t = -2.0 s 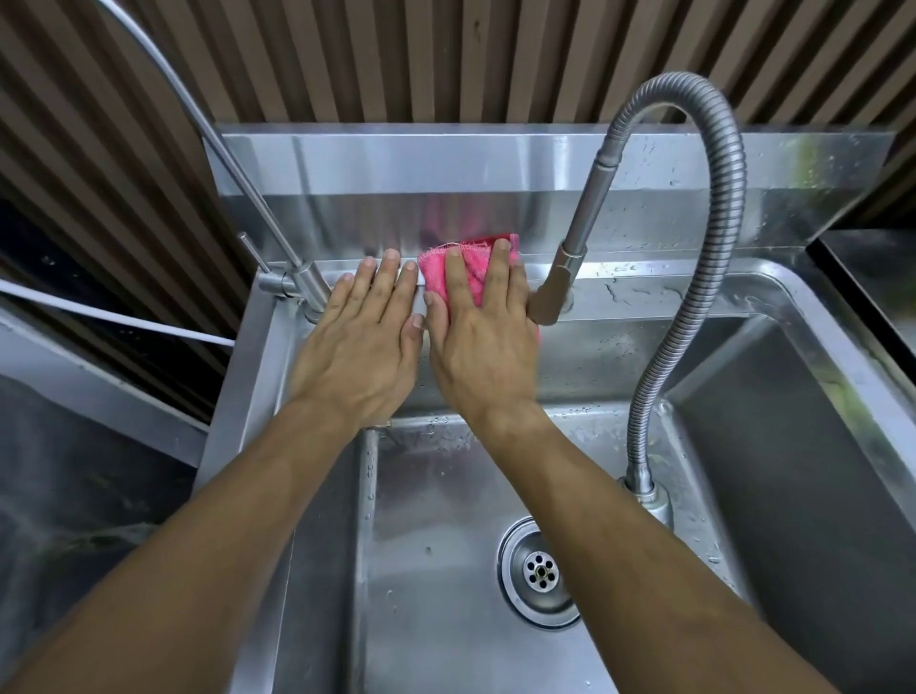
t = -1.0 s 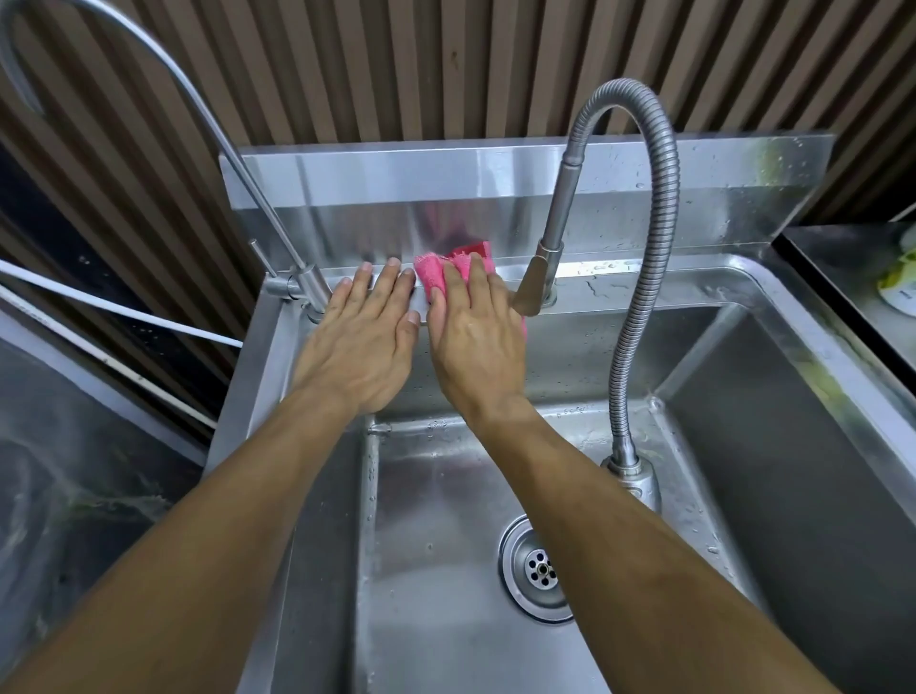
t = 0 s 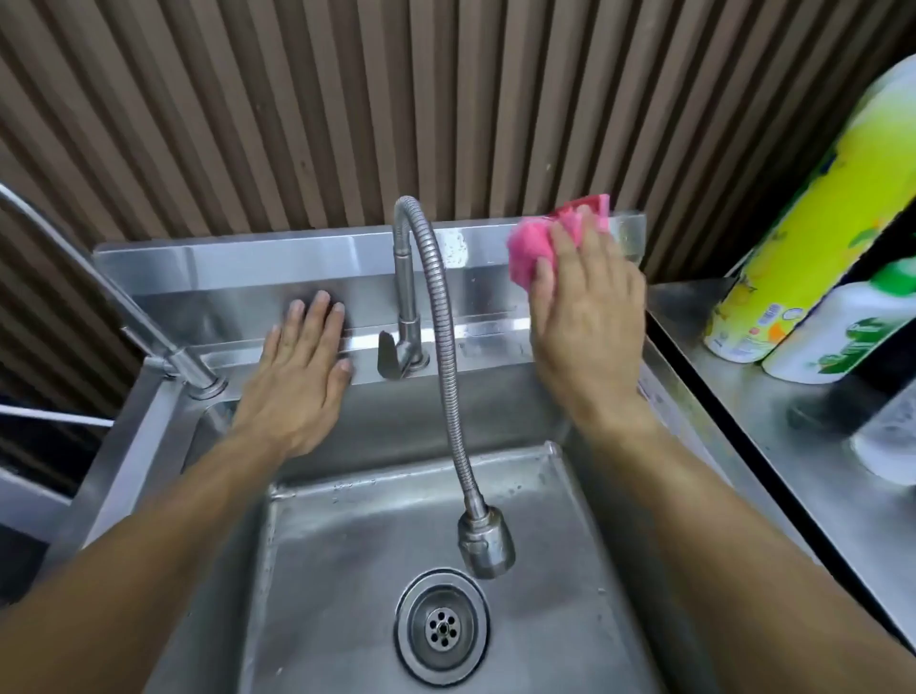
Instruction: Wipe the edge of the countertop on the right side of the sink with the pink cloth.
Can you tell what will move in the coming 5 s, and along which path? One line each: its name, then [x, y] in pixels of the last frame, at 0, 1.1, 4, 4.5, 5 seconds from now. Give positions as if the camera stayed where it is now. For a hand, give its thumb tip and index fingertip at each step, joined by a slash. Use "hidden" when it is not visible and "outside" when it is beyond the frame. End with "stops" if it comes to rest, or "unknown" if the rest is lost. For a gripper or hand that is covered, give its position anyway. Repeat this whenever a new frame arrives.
pink cloth: [555, 243] [549, 233] hidden [471, 319] [501, 319]
left hand: [344, 354]/[332, 302] [337, 357]/[302, 313] [337, 365]/[346, 331] stops
right hand: [549, 255]/[565, 218] [529, 252]/[553, 213] unknown

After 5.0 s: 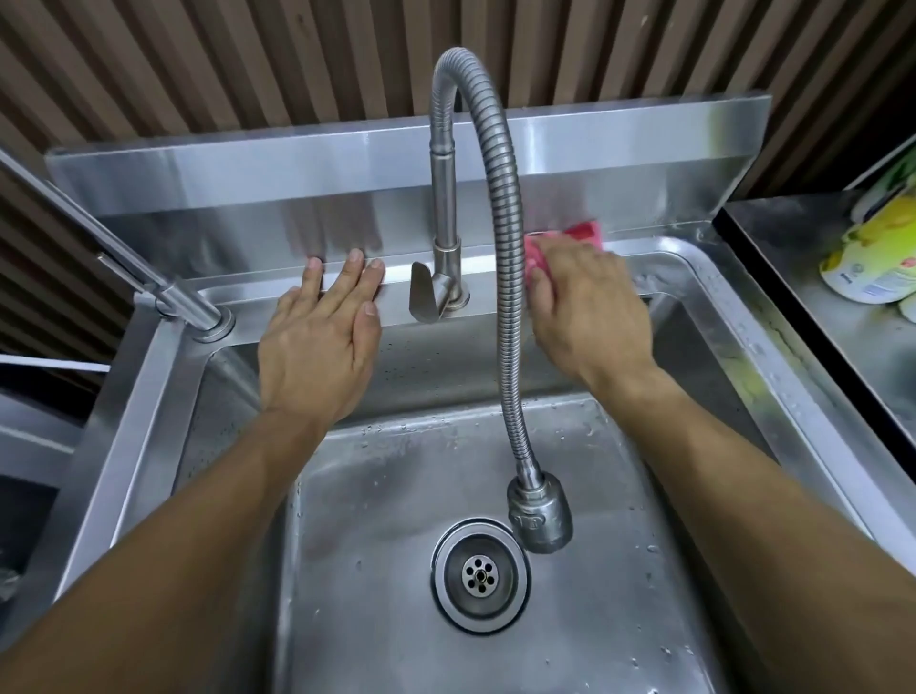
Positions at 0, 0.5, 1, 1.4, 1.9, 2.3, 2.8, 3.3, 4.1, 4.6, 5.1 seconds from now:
pink cloth: [561, 246] [544, 249] [568, 247] [554, 245] [554, 244] [552, 246] [555, 246] [558, 245] [587, 159] [597, 199] [701, 136]
left hand: [362, 302]/[368, 259] [367, 303]/[367, 263] [367, 303]/[366, 262] [379, 310]/[377, 267] [384, 316]/[390, 275] [397, 414]/[419, 369] [645, 248]/[620, 169] [531, 287]/[504, 243] [536, 314]/[500, 254] [528, 314]/[507, 254] [538, 300]/[514, 250]
right hand: [536, 260]/[530, 250] [522, 274]/[532, 243] [550, 260]/[564, 240] [529, 266]/[542, 240] stops

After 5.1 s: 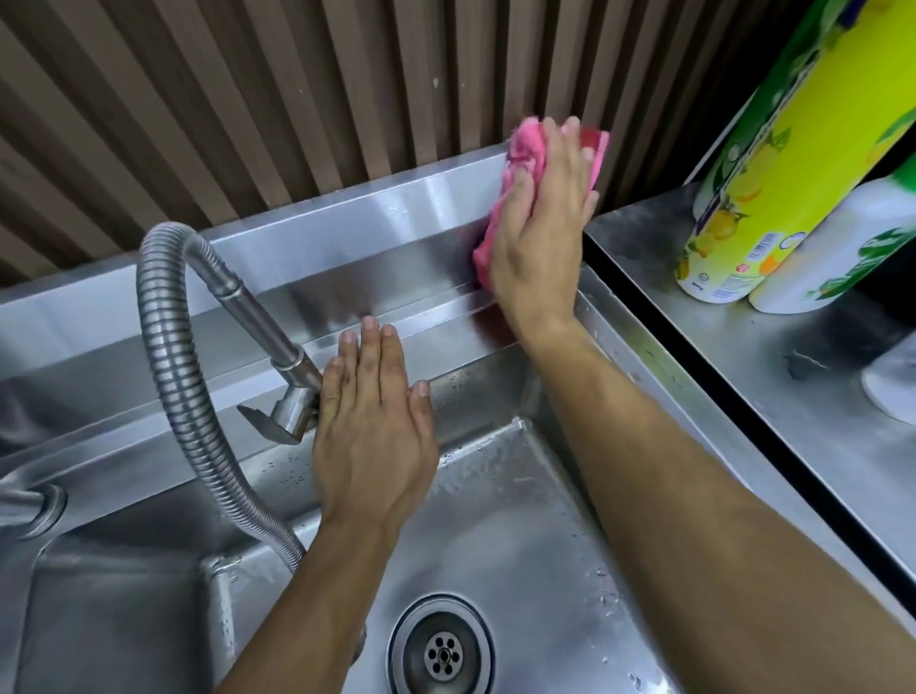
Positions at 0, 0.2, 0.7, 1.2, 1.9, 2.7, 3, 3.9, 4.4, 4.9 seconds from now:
pink cloth: [530, 179] [446, 187] [430, 289] [478, 281] [538, 262] [499, 173] [601, 138] [597, 185] [544, 264] [561, 267]
left hand: [413, 380]/[379, 327] [420, 373]/[378, 325] [417, 392]/[382, 327] [409, 371]/[384, 323] [416, 370]/[389, 323] [416, 371]/[391, 323] [418, 369]/[392, 321] [443, 350]/[433, 300] [458, 255]/[469, 180] [461, 257]/[478, 171]
right hand: [530, 175]/[548, 129] [432, 219]/[429, 169] [418, 326]/[419, 284] [453, 323]/[471, 278] [492, 291]/[534, 258] [487, 226]/[484, 171] [598, 168]/[615, 119] [580, 215]/[599, 171] [530, 295]/[549, 240] [540, 297]/[559, 246]

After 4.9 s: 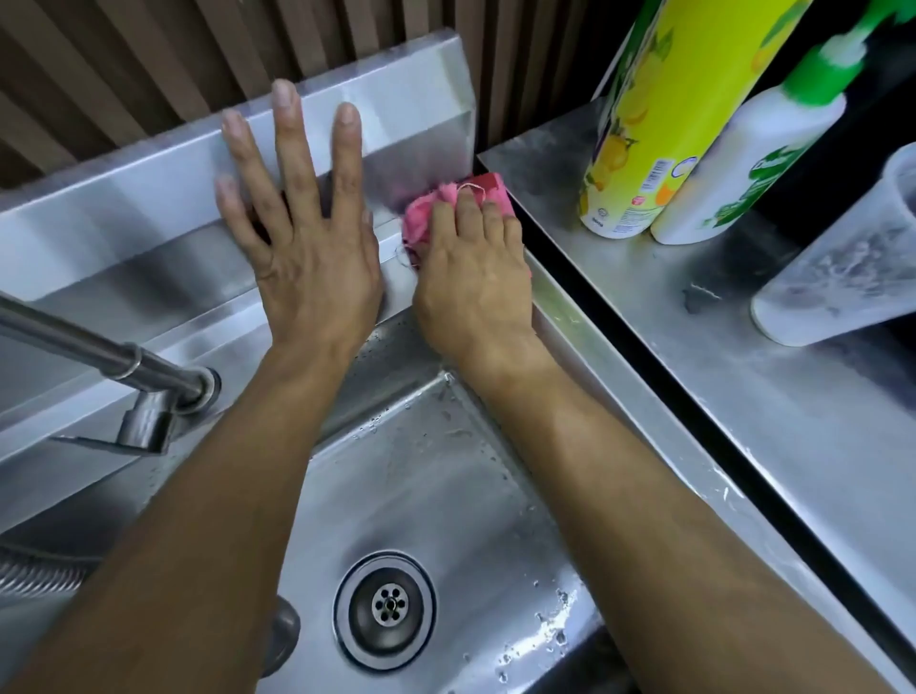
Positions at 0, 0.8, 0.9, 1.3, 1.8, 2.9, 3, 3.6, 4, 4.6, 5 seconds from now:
pink cloth: [455, 212] [474, 233] [466, 223] [486, 245] [462, 220] [510, 281] [518, 290] [618, 404] [627, 416] [660, 463] [707, 525]
left hand: [334, 212]/[327, 101] [381, 202]/[431, 103] [370, 204]/[427, 99] [435, 221]/[421, 119] [432, 211]/[447, 113] [478, 240]/[486, 177] [478, 243]/[487, 181] [480, 242]/[506, 199] [499, 267]/[520, 220] [552, 327]/[573, 278] [561, 332]/[572, 275]
right hand: [434, 249]/[452, 187] [469, 267]/[478, 231] [461, 254]/[464, 220] [484, 262]/[487, 224] [458, 256]/[455, 210] [507, 314]/[517, 266] [514, 329]/[524, 279] [614, 453]/[622, 390] [616, 465]/[636, 387] [653, 511]/[662, 434] [705, 587]/[698, 497]

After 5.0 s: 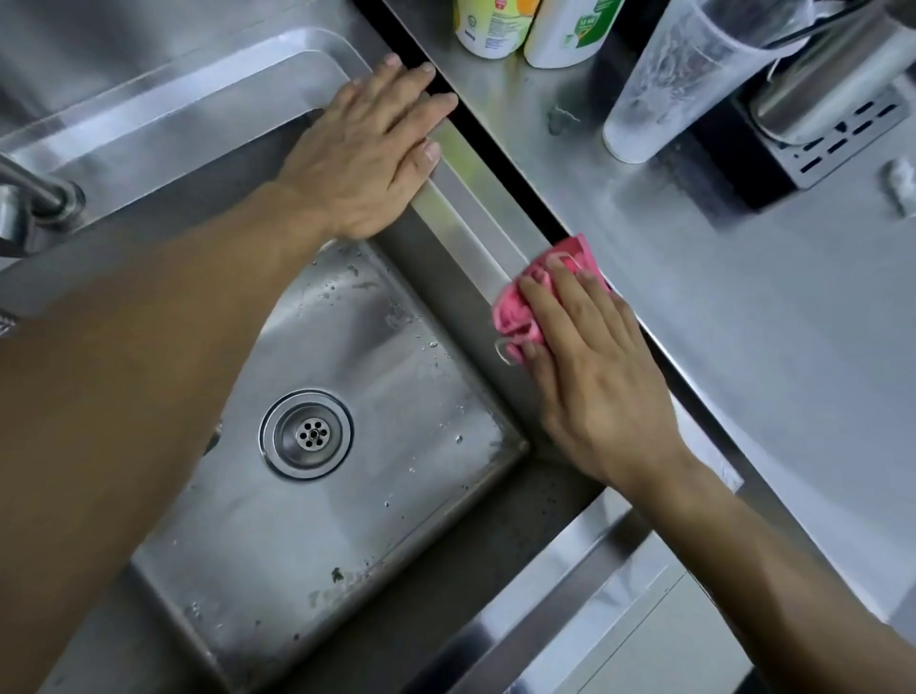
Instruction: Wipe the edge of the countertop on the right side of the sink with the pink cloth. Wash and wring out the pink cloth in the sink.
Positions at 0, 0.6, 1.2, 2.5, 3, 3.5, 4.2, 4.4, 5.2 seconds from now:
pink cloth: [541, 293] [527, 288] [604, 380] [658, 458] [628, 416] [493, 584] [223, 562] [219, 541] [288, 549]
left hand: [432, 143]/[445, 91] [482, 233]/[497, 172] [557, 302]/[568, 240] [579, 344]/[581, 274] [575, 362]/[585, 296] [375, 514]/[389, 475] outside/[5, 269] outside/[5, 278] [220, 523]/[258, 489]
right hand: [535, 335]/[538, 276] [530, 331]/[520, 267] [621, 423]/[604, 358] [670, 492]/[664, 428] [633, 463]/[623, 392] [503, 599]/[455, 564] [252, 562]/[182, 556] [234, 547]/[184, 530] [249, 551]/[243, 516]

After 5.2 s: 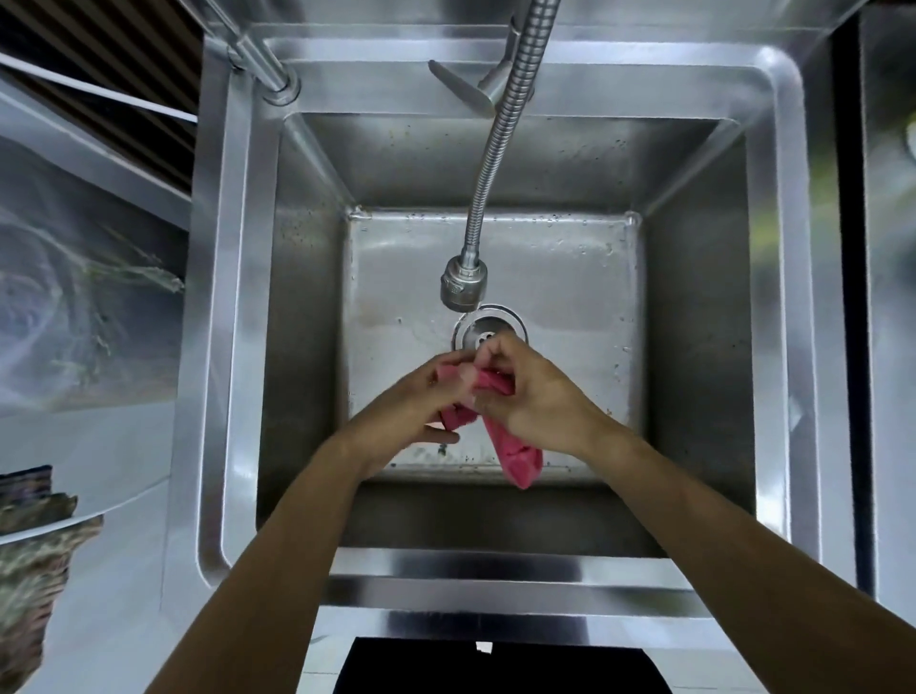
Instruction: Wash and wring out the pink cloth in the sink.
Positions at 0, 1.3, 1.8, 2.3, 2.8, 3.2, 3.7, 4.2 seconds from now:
pink cloth: [490, 412] [463, 351] [461, 349] [466, 384] [481, 313] [488, 319] [481, 364] [494, 376]
metal faucet lever handle: [462, 89] [462, 89] [462, 89] [462, 89] [458, 83] [485, 80] stops
left hand: [477, 365]/[486, 359] [451, 307]/[455, 320] [458, 298]/[456, 315] [426, 265]/[440, 265] [479, 100]/[471, 108] [488, 122]/[477, 66] [473, 328]/[469, 332] [519, 375]/[517, 394]
right hand: [463, 394]/[478, 370] [470, 320]/[474, 329] [471, 325]/[471, 334] [480, 389]/[470, 360] [505, 310]/[489, 283] [507, 312]/[495, 291] [495, 360]/[478, 338] [539, 356]/[501, 339]

